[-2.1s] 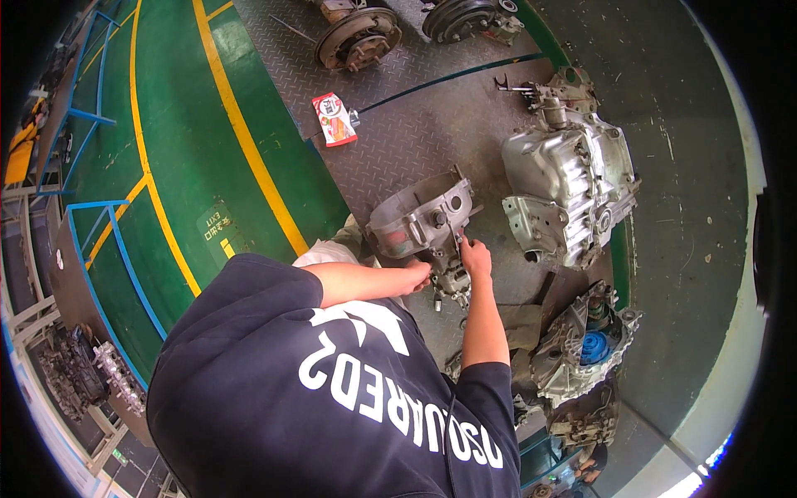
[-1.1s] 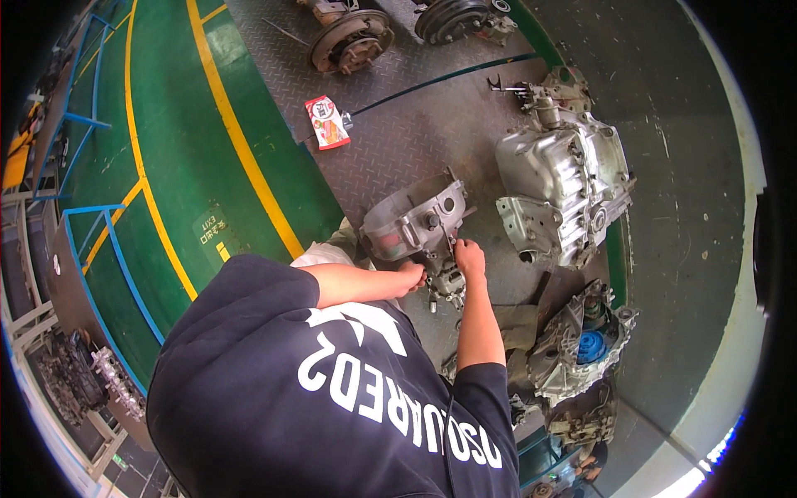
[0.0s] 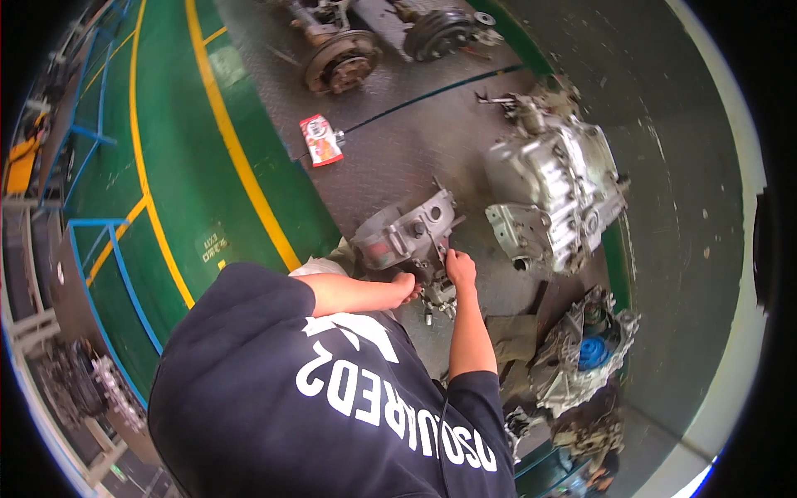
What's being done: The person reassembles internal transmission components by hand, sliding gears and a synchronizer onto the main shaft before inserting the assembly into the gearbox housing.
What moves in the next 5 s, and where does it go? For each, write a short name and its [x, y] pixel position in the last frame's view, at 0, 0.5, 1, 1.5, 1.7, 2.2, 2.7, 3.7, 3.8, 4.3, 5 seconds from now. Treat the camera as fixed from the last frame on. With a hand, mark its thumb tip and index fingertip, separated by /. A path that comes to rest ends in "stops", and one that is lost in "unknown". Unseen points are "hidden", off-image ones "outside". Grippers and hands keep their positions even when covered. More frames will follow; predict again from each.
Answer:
gray metal gearbox housing: [411, 240] [408, 237] [406, 226] [405, 224] [405, 226] [412, 234] [409, 239] [417, 244] [411, 238] [415, 240] [408, 238]
left hand: [412, 279]/[418, 287] [397, 261]/[403, 272] [390, 254]/[397, 262] [386, 253]/[393, 261] [389, 254]/[393, 262] [395, 263]/[397, 270] [407, 276]/[412, 284] [419, 280]/[422, 287] [416, 279]/[419, 283] [418, 266]/[421, 272] [403, 269]/[411, 274]
right hand: [449, 249]/[451, 255] [439, 244]/[440, 248] [434, 235]/[434, 239] [434, 240]/[432, 239] [434, 241]/[432, 241] [439, 246]/[438, 247] [445, 248]/[452, 258] [455, 251]/[456, 258] [455, 247]/[459, 255] [448, 242]/[449, 245] [446, 243]/[449, 247]

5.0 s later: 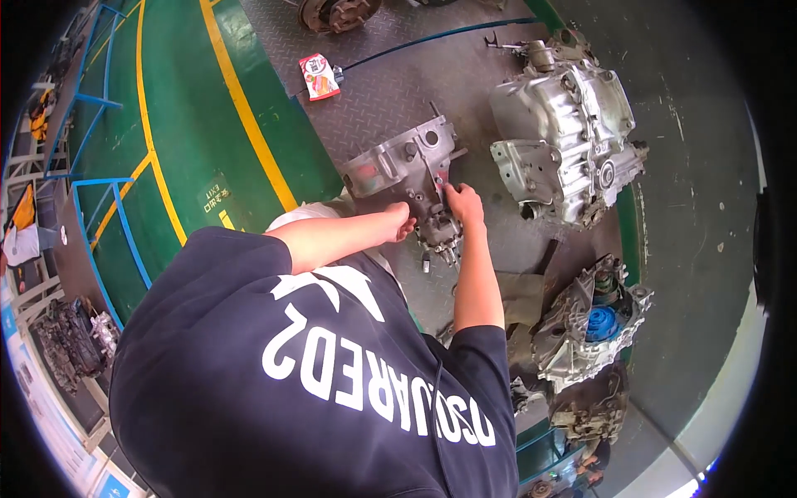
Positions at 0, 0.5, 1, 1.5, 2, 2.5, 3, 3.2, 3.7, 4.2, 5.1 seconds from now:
gray metal gearbox housing: [410, 174] [413, 174] [417, 173] [425, 184] [424, 177] [420, 187] stops
left hand: [404, 210]/[413, 216] [409, 216]/[416, 220] [409, 217]/[405, 231] [426, 160]/[441, 153] [412, 153]/[428, 144] [433, 189]/[440, 188] [438, 182]/[442, 184] stops
right hand: [451, 184]/[456, 190] [452, 185]/[457, 193] [414, 221]/[423, 231] [407, 220]/[410, 228] [412, 220]/[409, 232] [406, 217]/[404, 227] stops

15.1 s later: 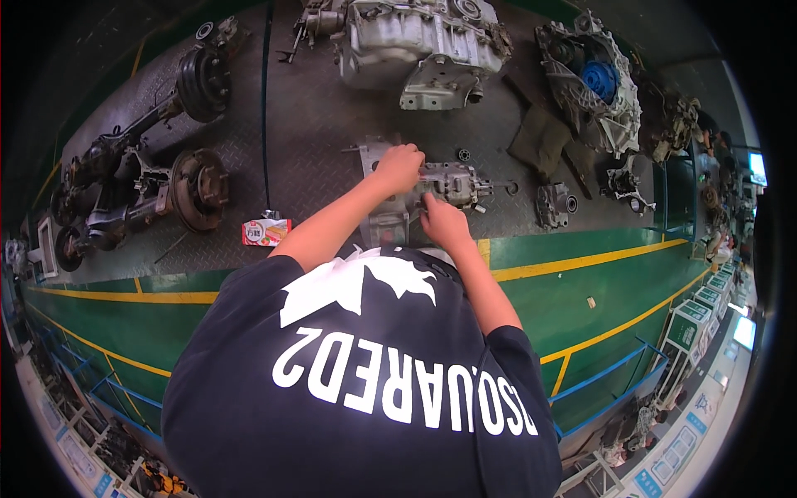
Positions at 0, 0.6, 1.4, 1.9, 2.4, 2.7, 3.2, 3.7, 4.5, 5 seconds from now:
gray metal gearbox housing: [410, 187] [409, 187] [408, 188] [408, 188] [407, 187] [408, 186] [403, 184] [394, 190] [391, 186] [388, 188]
left hand: [411, 172]/[419, 167] [407, 168]/[414, 167] [412, 165]/[416, 164] [414, 164]/[416, 165] [416, 164]/[416, 164] [416, 159]/[419, 157] [384, 229]/[377, 234] [396, 228]/[388, 235] [393, 219]/[388, 227] [353, 218]/[357, 223]
right hand: [423, 214]/[430, 205] [417, 208]/[424, 208] [416, 208]/[425, 207] [417, 209]/[423, 206] [417, 196]/[421, 208] [414, 206]/[423, 208] [420, 200]/[429, 205] [428, 191]/[435, 198] [425, 190]/[436, 194] [421, 193]/[434, 194]

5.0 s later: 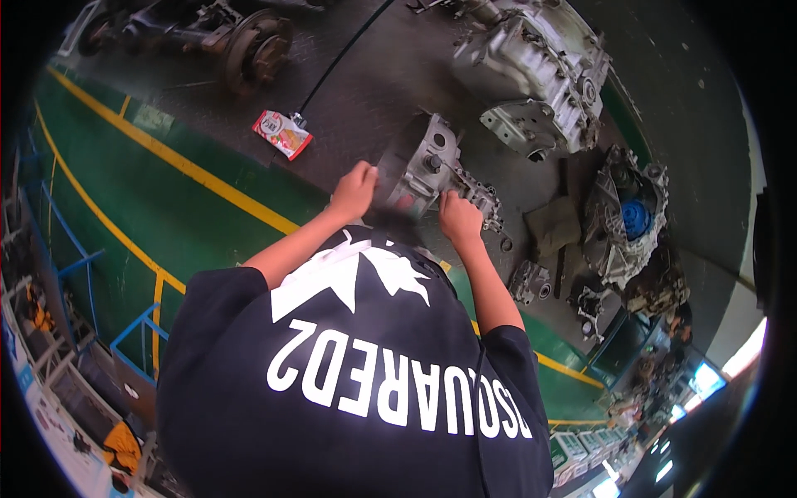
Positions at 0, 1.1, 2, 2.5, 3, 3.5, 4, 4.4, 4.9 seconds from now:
gray metal gearbox housing: [426, 171] [425, 181] [425, 181] [425, 181] [425, 181] [425, 181] [446, 182] stops
left hand: [376, 172]/[373, 179] [376, 220]/[378, 219] [371, 219]/[378, 221] [373, 219]/[381, 222] [367, 218]/[372, 216] [345, 196]/[349, 197] [433, 172]/[441, 157] [431, 167]/[437, 155] [438, 174]/[448, 167]
right hand: [444, 195]/[452, 204] [446, 121]/[453, 118] [460, 124]/[457, 114] [465, 130]/[457, 120] [460, 135]/[453, 122] [463, 167]/[466, 165] [433, 196]/[441, 201] [437, 206]/[441, 197] [440, 207]/[444, 200]

